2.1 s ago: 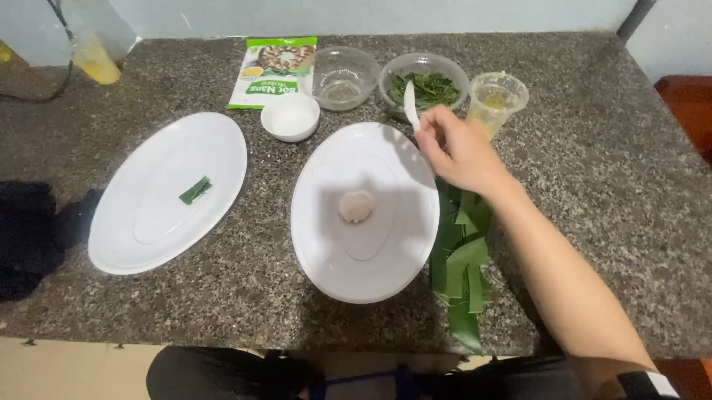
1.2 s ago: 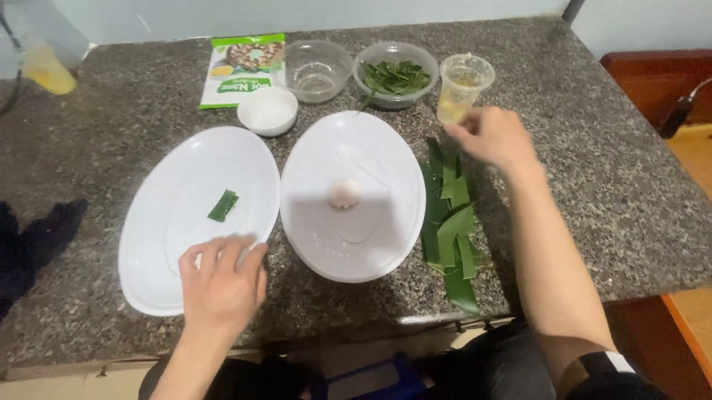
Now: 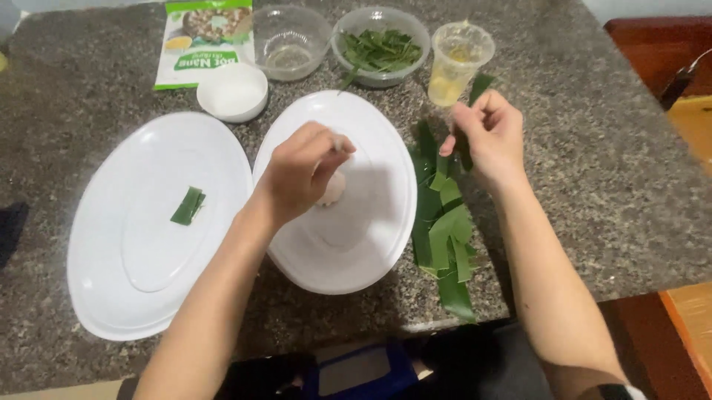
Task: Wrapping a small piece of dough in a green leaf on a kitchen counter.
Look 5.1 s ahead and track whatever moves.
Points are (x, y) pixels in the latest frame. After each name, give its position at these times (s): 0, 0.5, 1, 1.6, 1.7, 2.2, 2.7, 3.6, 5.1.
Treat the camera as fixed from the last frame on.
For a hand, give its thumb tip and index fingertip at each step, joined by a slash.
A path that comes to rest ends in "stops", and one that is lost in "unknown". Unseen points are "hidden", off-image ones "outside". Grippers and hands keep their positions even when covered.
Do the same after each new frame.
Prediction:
white plastic spoon: (336, 144) (318, 179) (316, 173) (307, 152) (313, 160) (321, 139) stops
green leaf strip: (476, 98) (367, 147) (375, 137) (370, 140) (375, 138) (410, 148) (382, 129) (361, 148) (371, 150)
small piece of white dough: hidden hidden hidden (341, 221) (341, 221) (341, 221) (350, 222) (351, 164) (369, 158)
left hand: (356, 149)/(346, 159) (320, 184)/(318, 178) (331, 184)/(312, 189) (324, 169)/(322, 167) (328, 172)/(329, 167) (336, 173)/(330, 159) (349, 227)/(351, 215) (347, 171)/(347, 159) (351, 200)/(332, 183)
right hand: (457, 108)/(469, 122) (361, 178)/(360, 135) (368, 154)/(370, 120) (367, 151)/(377, 108) (366, 150)/(395, 95) (398, 147)/(392, 145) (374, 143)/(378, 131) (359, 165)/(362, 146) (372, 153)/(378, 141)

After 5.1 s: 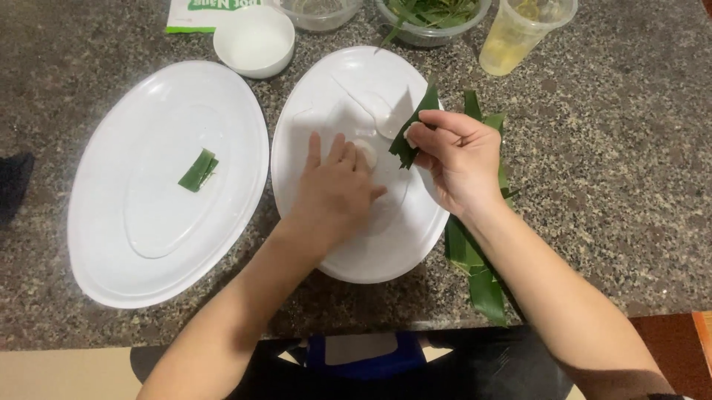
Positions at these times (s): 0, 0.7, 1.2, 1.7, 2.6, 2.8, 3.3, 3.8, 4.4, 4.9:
green leaf strip: (415, 124) (396, 127) (402, 125) (426, 121) (410, 120) (404, 122) (383, 125) (378, 132) (365, 133) (362, 127)
small piece of white dough: (413, 134) (397, 155) (400, 150) (426, 153) (407, 150) (403, 151) (396, 152) (400, 151) (386, 151) (388, 148)
left hand: (386, 181)/(362, 158) (388, 147)/(392, 144) (396, 156)/(396, 140) (396, 175)/(395, 132) (369, 156)/(380, 143) (377, 161)/(377, 155) (385, 155)/(386, 136) (390, 165)/(386, 141) (377, 151)/(380, 133) (375, 151)/(383, 133)
right hand: (417, 129)/(424, 114) (393, 156)/(431, 114) (403, 144)/(433, 117) (431, 146)/(449, 173) (422, 147)/(430, 159) (412, 144)/(445, 180) (401, 147)/(396, 165) (405, 160)/(405, 167) (384, 159)/(386, 155) (387, 153)/(382, 163)

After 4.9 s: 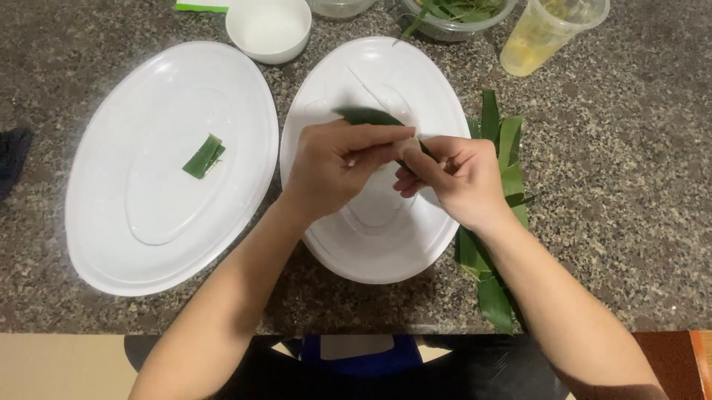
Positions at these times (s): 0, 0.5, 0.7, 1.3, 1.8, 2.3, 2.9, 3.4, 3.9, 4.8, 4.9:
green leaf strip: (383, 122) (369, 125) (359, 122) (364, 128) (360, 124) (368, 121) (375, 128) (375, 128) (371, 126) (364, 132) (366, 126)
left hand: (395, 149)/(406, 131) (393, 150)/(403, 132) (395, 146)/(406, 127) (398, 162)/(414, 137) (395, 150)/(408, 144) (397, 153)/(409, 133) (400, 164)/(410, 141) (403, 167)/(413, 142) (400, 156)/(409, 136) (403, 161)/(410, 153) (400, 160)/(406, 148)
right hand: (406, 152)/(399, 162) (407, 153)/(398, 166) (405, 156)/(396, 171) (404, 165)/(394, 176) (406, 157)/(395, 176) (414, 147)/(403, 166) (411, 152)/(407, 175) (410, 152)/(391, 163) (410, 152)/(400, 174) stops

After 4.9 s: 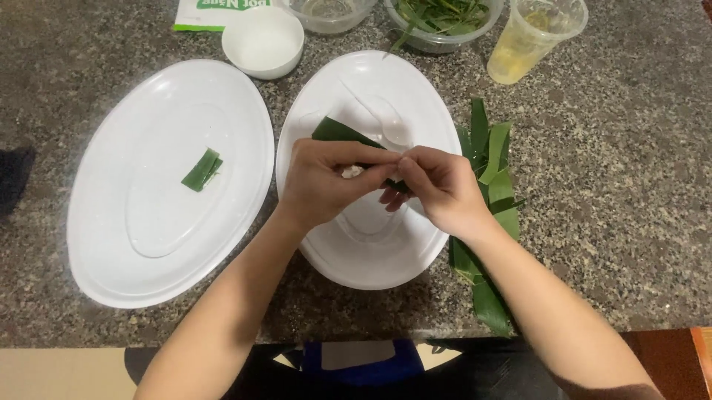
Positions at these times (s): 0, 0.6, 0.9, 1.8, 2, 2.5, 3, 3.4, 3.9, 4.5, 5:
green leaf strip: (355, 137) (354, 136) (351, 136) (352, 133) (347, 133) (351, 134) (357, 132) (366, 152) stops
small piece of white dough: (397, 168) (397, 165) (392, 166) (398, 166) (395, 167) (390, 165) (383, 161) (385, 162) (392, 160) stops
left hand: (389, 169)/(394, 156) (387, 167)/(394, 144) (385, 165)/(394, 142) (384, 165)/(390, 144) (383, 162)/(386, 142) (383, 158)/(390, 145) (389, 179)/(392, 138) stops
right hand: (400, 162)/(387, 182) (401, 157)/(388, 178) (395, 162)/(387, 181) (385, 173)/(385, 195) (405, 159)/(386, 191) (397, 162)/(389, 188) stops

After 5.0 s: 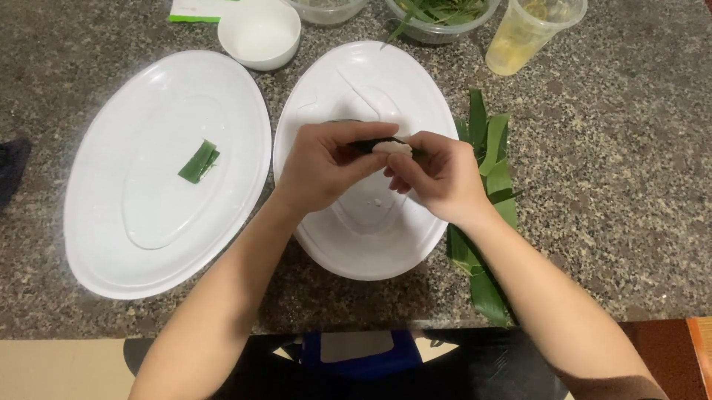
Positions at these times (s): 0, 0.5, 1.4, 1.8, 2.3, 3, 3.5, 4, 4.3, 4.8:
green leaf strip: (365, 144) (366, 140) (357, 124) (358, 129) (355, 135) (361, 128) (356, 123) (364, 128) (369, 135) (358, 126)
small piece of white dough: (392, 148) (395, 142) (398, 148) (405, 151) (400, 144) (410, 142) (400, 136) (411, 144) (412, 159) (404, 150)
left hand: (387, 160)/(393, 126) (382, 153)/(392, 120) (383, 144)/(388, 122) (389, 145)/(394, 129) (382, 137)/(384, 119) (387, 146)/(398, 123) (374, 139)/(382, 115) (392, 153)/(400, 125) (403, 174)/(409, 142) (387, 159)/(390, 136)
right hand: (393, 157)/(390, 160) (407, 146)/(396, 160) (390, 167)/(396, 163) (393, 155)/(391, 159) (391, 155)/(388, 167) (397, 147)/(397, 158) (397, 153)/(398, 161) (398, 149)/(402, 149) (396, 171)/(399, 168) (402, 164)/(394, 164)

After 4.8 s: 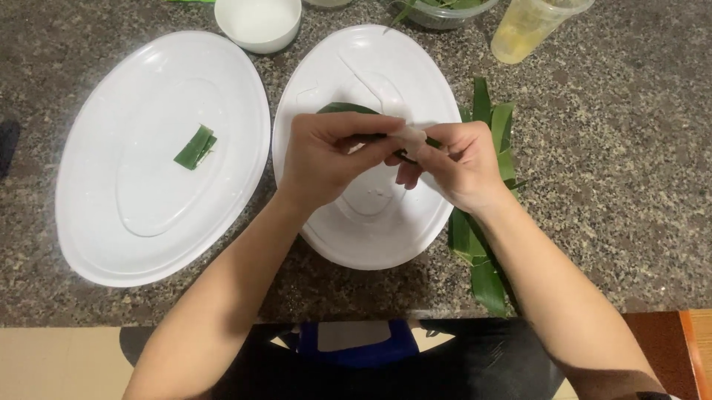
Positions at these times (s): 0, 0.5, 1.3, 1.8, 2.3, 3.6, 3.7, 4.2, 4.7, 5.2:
green leaf strip: (362, 111) (361, 110) (356, 107) (363, 110) (363, 110) (358, 110) (358, 110) (363, 110) (379, 119) (380, 120)
left hand: (391, 146)/(395, 122) (393, 137)/(400, 115) (386, 131)/(388, 111) (392, 137)/(399, 115) (392, 130)/(398, 107) (385, 128)/(391, 105) (384, 127)/(391, 103) (393, 140)/(394, 102) (390, 134)/(399, 99) (386, 135)/(379, 102)
right hand: (406, 152)/(397, 151) (404, 141)/(401, 143) (394, 149)/(401, 143) (415, 128)/(410, 134) (416, 125)/(410, 127) (397, 143)/(402, 145) (396, 141)/(403, 144) (404, 129)/(400, 144) (403, 129)/(399, 142) (387, 140)/(391, 166)

